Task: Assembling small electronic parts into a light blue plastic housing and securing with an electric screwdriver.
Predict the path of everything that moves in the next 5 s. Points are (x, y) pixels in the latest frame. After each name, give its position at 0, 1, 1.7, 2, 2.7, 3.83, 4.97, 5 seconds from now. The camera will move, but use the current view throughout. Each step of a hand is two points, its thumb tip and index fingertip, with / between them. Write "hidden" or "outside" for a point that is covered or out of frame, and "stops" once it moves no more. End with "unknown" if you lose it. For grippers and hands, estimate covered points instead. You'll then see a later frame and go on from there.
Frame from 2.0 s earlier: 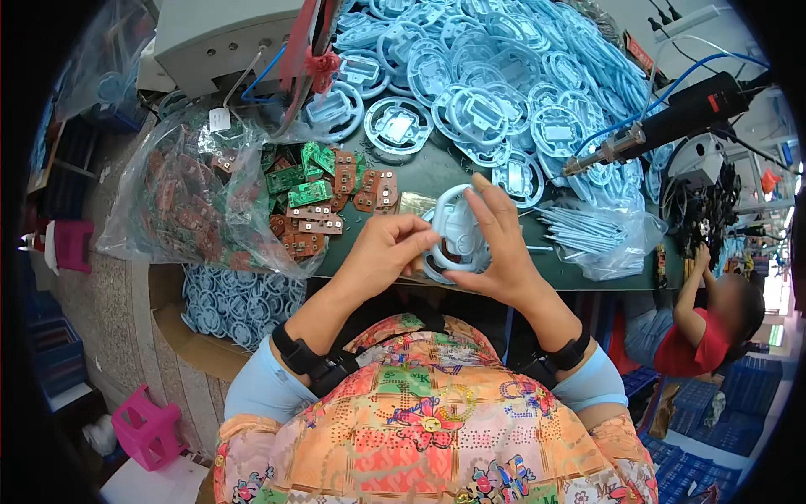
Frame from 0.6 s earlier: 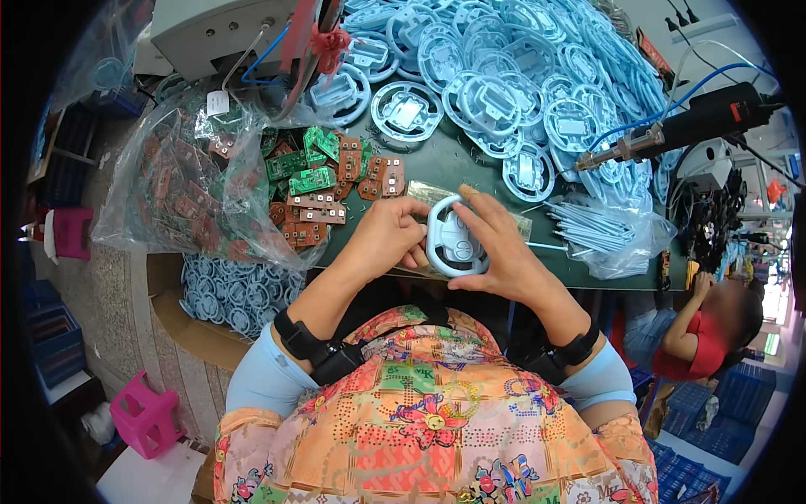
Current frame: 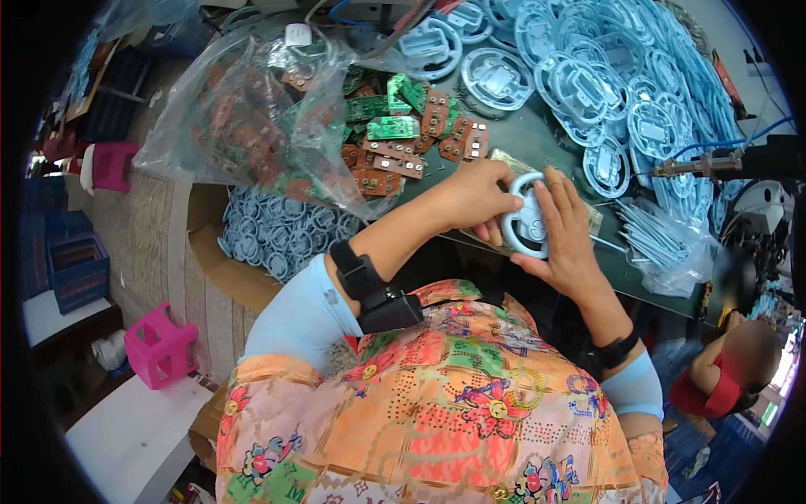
black electric screwdriver: (761, 163) (787, 164) (778, 191) (754, 144) (733, 106) (711, 98) (734, 111) (749, 128)
left hand: (520, 203)/(514, 198) (496, 217)/(507, 192) (507, 220)/(521, 175) (505, 248)/(517, 182) (504, 249)/(512, 179) (510, 249)/(518, 167) (508, 246)/(516, 175) (507, 246)/(515, 175)
right hand: (513, 255)/(538, 184) (775, 139)/(770, 116) (783, 167)/(777, 142) (753, 118)/(745, 82) (690, 75)/(703, 51) (660, 70)/(669, 44) (698, 84)/(708, 55) (718, 93)/(724, 63)

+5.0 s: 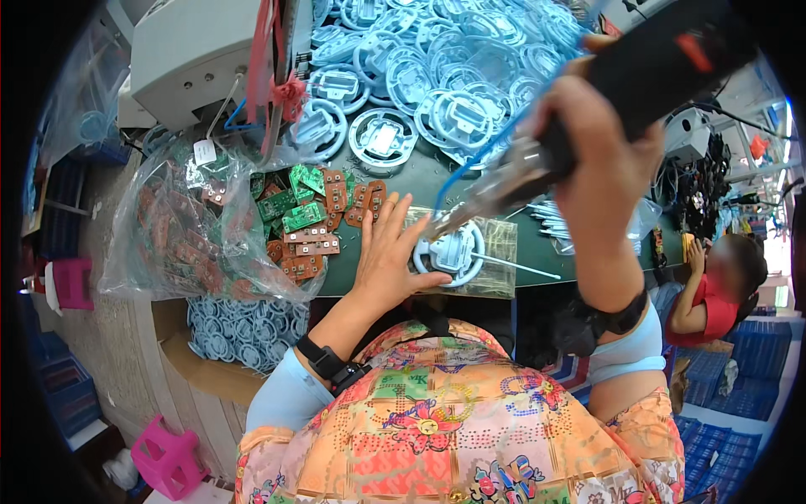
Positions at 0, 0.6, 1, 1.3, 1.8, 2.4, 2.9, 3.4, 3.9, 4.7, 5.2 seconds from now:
light blue steering-wheel housing with antenna: (448, 249) (451, 249) (443, 240) (440, 236) (443, 236) (448, 248) (442, 239) (442, 233) (445, 231) (443, 241) (445, 242)
black electric screwdriver: (611, 98) (639, 147) (666, 161) (646, 172) (660, 179) (602, 172) (636, 167) (649, 176) (646, 160) (650, 144) (638, 121)
left hand: (440, 281)/(425, 217) (451, 284)/(459, 220) (446, 280)/(442, 208) (442, 278)/(432, 211) (446, 276)/(439, 209) (455, 281)/(436, 209) (444, 274)/(435, 216) (465, 276)/(479, 258) (461, 277)/(477, 257) (393, 168)/(391, 160) (435, 270)/(443, 214)
right hand: (563, 84)/(571, 44) (619, 128)/(629, 106) (663, 138)/(653, 129) (622, 154)/(635, 120) (653, 160)/(657, 114) (552, 170)/(573, 115) (614, 153)/(618, 100) (635, 160)/(647, 129) (627, 140)/(639, 127) (642, 122)/(653, 118) (613, 203)/(644, 183)

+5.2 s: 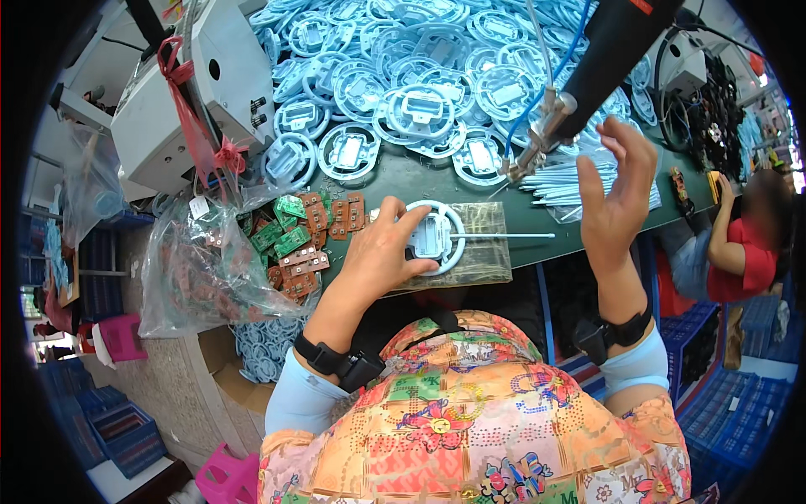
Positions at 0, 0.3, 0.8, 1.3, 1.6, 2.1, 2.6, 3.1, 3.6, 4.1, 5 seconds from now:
light blue steering-wheel housing with antenna: (429, 237) (419, 238) (418, 236) (421, 226) (432, 205) (440, 207) (322, 356) hidden hidden hidden hidden
light blue round housing half: (349, 151) (349, 151) (349, 151) (349, 151) (349, 151) (349, 151) (349, 151) (349, 151) (378, 145) (454, 217) (454, 217)
left hand: (427, 266)/(421, 209) (404, 270)/(406, 223) (401, 266)/(399, 221) (420, 258)/(398, 211) (427, 216)/(413, 218) (423, 198)/(427, 227) (312, 377)/(308, 333) (329, 323)/(327, 314) (348, 246)/(347, 232) (353, 220)/(350, 203) (401, 255)/(389, 256)
right hand: (580, 155)/(611, 120) (612, 200)/(621, 180) (435, 267)/(452, 259) (451, 245)/(458, 242) (441, 261)/(456, 242) (443, 254)/(471, 253) (468, 248)/(475, 239) (385, 199)/(383, 189) (408, 158)/(408, 146) (479, 252)/(472, 235) (477, 253)/(471, 235)

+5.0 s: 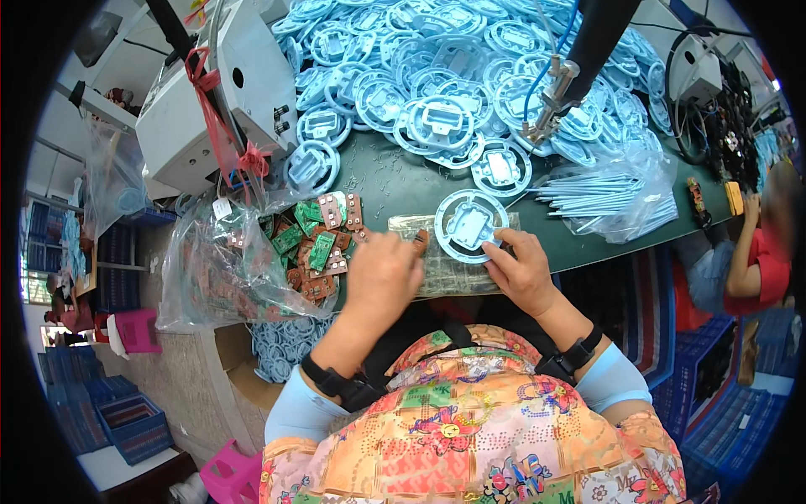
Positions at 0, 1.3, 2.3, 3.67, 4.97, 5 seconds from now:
light blue round housing half: (471, 227) (469, 219) (469, 219) (458, 235) stops
small brown circuit board: (419, 241) (402, 268) (402, 267) (451, 235) stops
left hand: (418, 262)/(406, 263) (399, 274)/(397, 264) (399, 272)/(400, 262) (442, 240)/(445, 229) (433, 243)/(437, 233) (439, 243)/(443, 233)
right hand: (492, 263)/(487, 245) (421, 265)/(420, 254) (414, 180)/(439, 178) (488, 269)/(477, 252) stops

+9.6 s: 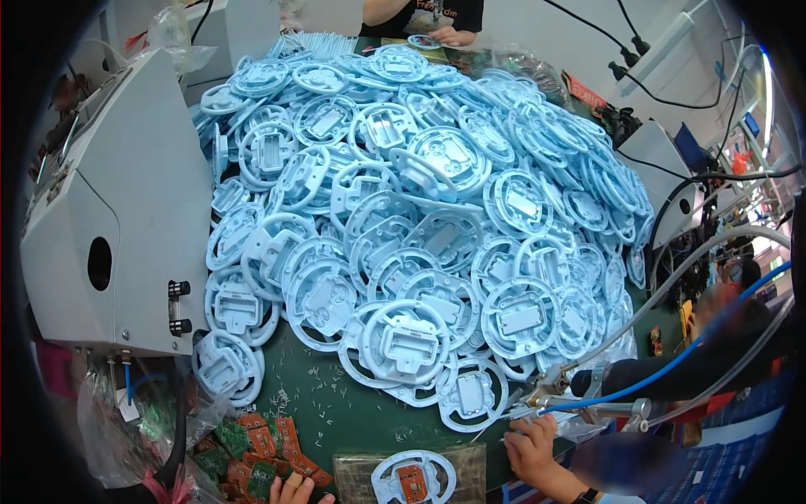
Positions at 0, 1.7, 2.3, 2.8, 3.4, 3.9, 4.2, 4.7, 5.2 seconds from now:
left hand: outside/(331, 495) outside/(331, 498) (351, 502)/(355, 482) (353, 497)/(356, 477) (341, 500)/(344, 481) outside/(335, 486) outside/(320, 486) (326, 501)/(324, 481) (330, 502)/(327, 478)
right hand: (507, 444)/(507, 437) (510, 447)/(511, 439) (494, 448)/(497, 435) (488, 448)/(494, 433) (493, 448)/(499, 433) (496, 448)/(499, 438) stops

